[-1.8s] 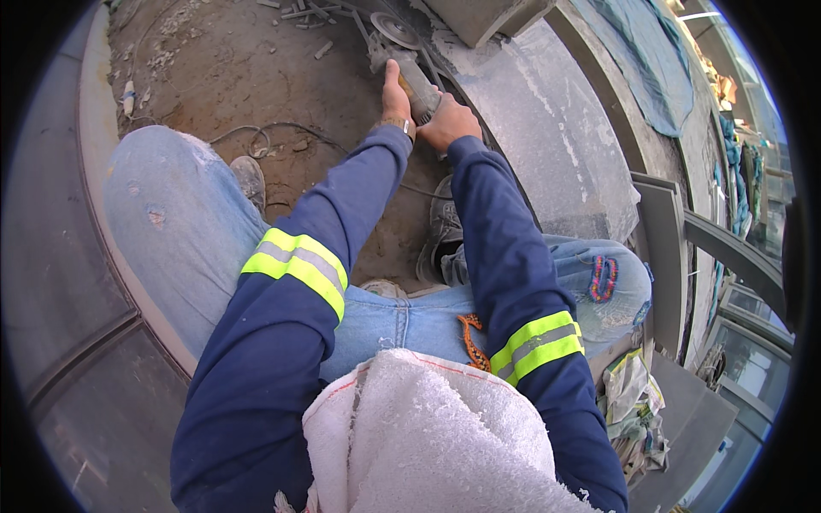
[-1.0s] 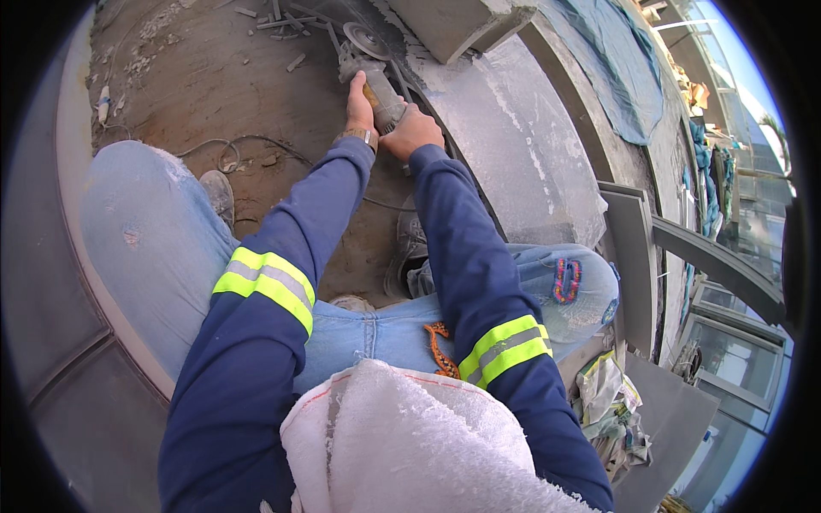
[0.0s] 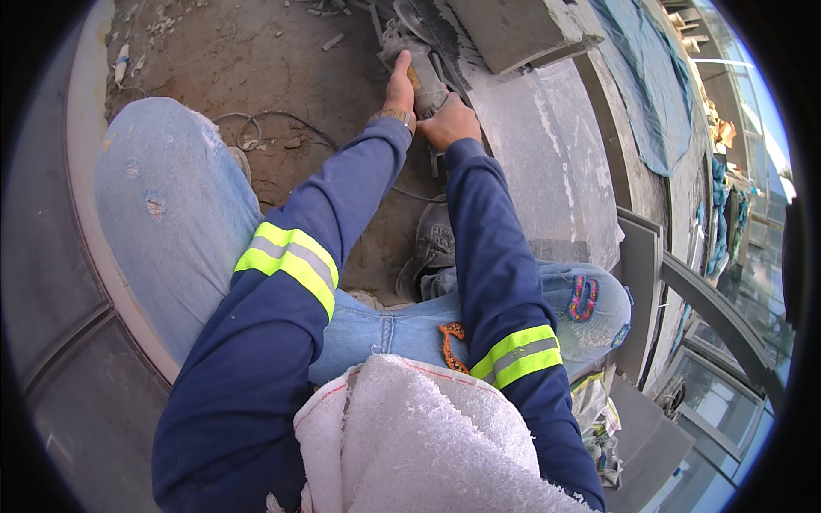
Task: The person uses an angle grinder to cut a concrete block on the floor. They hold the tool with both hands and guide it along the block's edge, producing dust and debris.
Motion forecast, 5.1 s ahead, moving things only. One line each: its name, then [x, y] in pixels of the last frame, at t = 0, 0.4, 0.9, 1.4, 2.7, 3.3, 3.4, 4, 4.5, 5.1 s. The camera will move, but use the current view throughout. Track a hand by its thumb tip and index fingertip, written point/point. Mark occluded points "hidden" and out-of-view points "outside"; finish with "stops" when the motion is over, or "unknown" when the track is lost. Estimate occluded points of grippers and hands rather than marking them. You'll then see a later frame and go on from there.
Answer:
angle grinder: [418, 69] [421, 73] [424, 83] [424, 86] [427, 87] [425, 85] [423, 83] [422, 79] [421, 70] [424, 83]
left hand: [400, 51]/[424, 64] [402, 51]/[426, 66] [403, 60]/[431, 77] [401, 64]/[430, 80] [409, 68]/[436, 84] [408, 65]/[431, 78] [407, 64]/[431, 77] [401, 56]/[428, 74] [402, 52]/[426, 67] [404, 60]/[429, 75]
right hand: [411, 120]/[450, 98] [414, 121]/[450, 98] [413, 135]/[454, 110] [415, 140]/[456, 119] [421, 147]/[457, 125] [418, 142]/[455, 122] [417, 141]/[454, 121] [413, 130]/[450, 110] [414, 124]/[450, 103] [419, 132]/[453, 114]

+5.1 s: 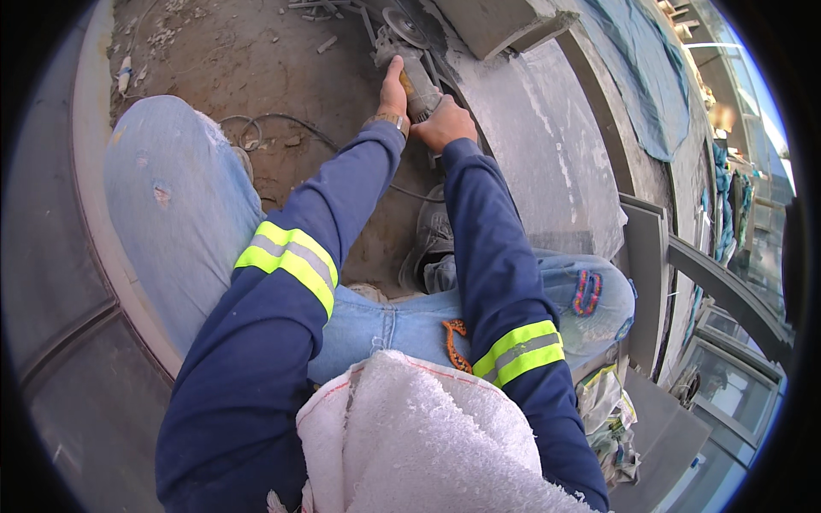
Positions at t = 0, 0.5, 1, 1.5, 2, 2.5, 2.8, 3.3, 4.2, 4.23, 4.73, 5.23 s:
right hand: [411, 123]/[444, 104] [412, 136]/[447, 115] [410, 130]/[446, 110] [408, 124]/[444, 105] [408, 122]/[444, 103] [409, 132]/[447, 111] [409, 134]/[447, 112] [414, 138]/[449, 117] [417, 144]/[451, 122] [417, 144]/[451, 122] [416, 139]/[449, 117] [411, 131]/[445, 108]

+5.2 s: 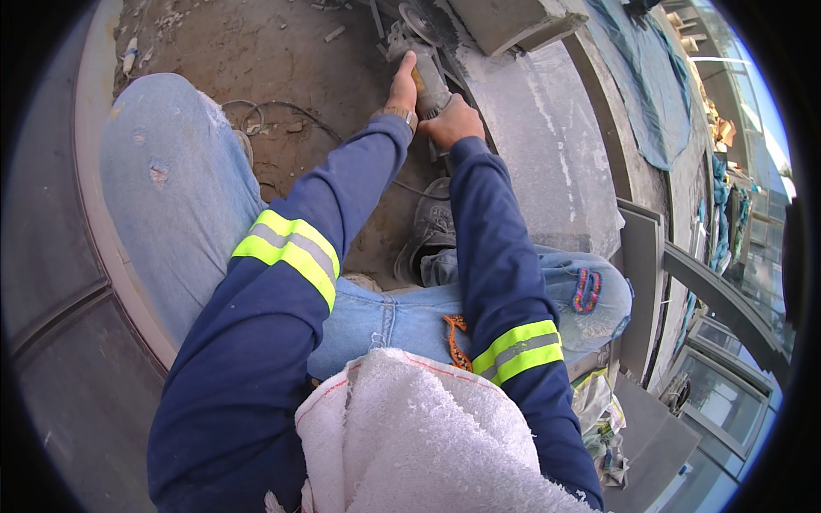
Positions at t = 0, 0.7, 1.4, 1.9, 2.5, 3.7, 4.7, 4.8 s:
right hand: [416, 123]/[451, 104] [418, 123]/[453, 102] [420, 122]/[452, 106] [421, 132]/[454, 115] [425, 138]/[457, 121] [420, 120]/[451, 105] stops

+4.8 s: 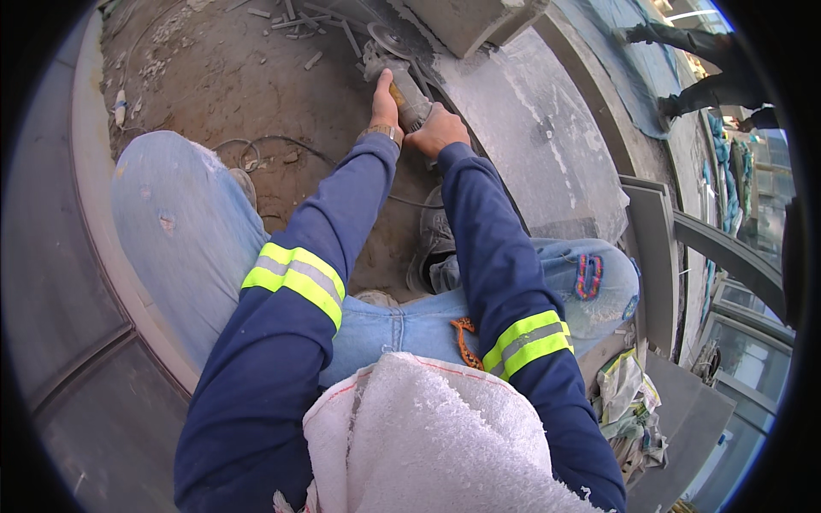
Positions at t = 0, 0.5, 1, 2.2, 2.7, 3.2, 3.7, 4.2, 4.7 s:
angle grinder: [403, 88] [396, 82] [300, 14] outside outside outside [224, 48] [246, 123] [260, 120]
round metal can: [375, 299] [375, 299] [375, 299] hidden [449, 379] [475, 421] hidden hidden hidden
left hand: [381, 69]/[407, 79] [370, 61]/[398, 70] [318, 7]/[318, 14] outside outside outside [215, 14]/[234, 23] [228, 96]/[246, 96] [244, 92]/[249, 87]
right hand: [405, 137]/[435, 115] [396, 126]/[427, 102] [311, 79]/[347, 40] [392, 360]/[394, 361] [424, 413]/[424, 414] [464, 409]/[469, 410] [461, 424]/[458, 417] [479, 374]/[480, 366] [574, 294]/[578, 280]

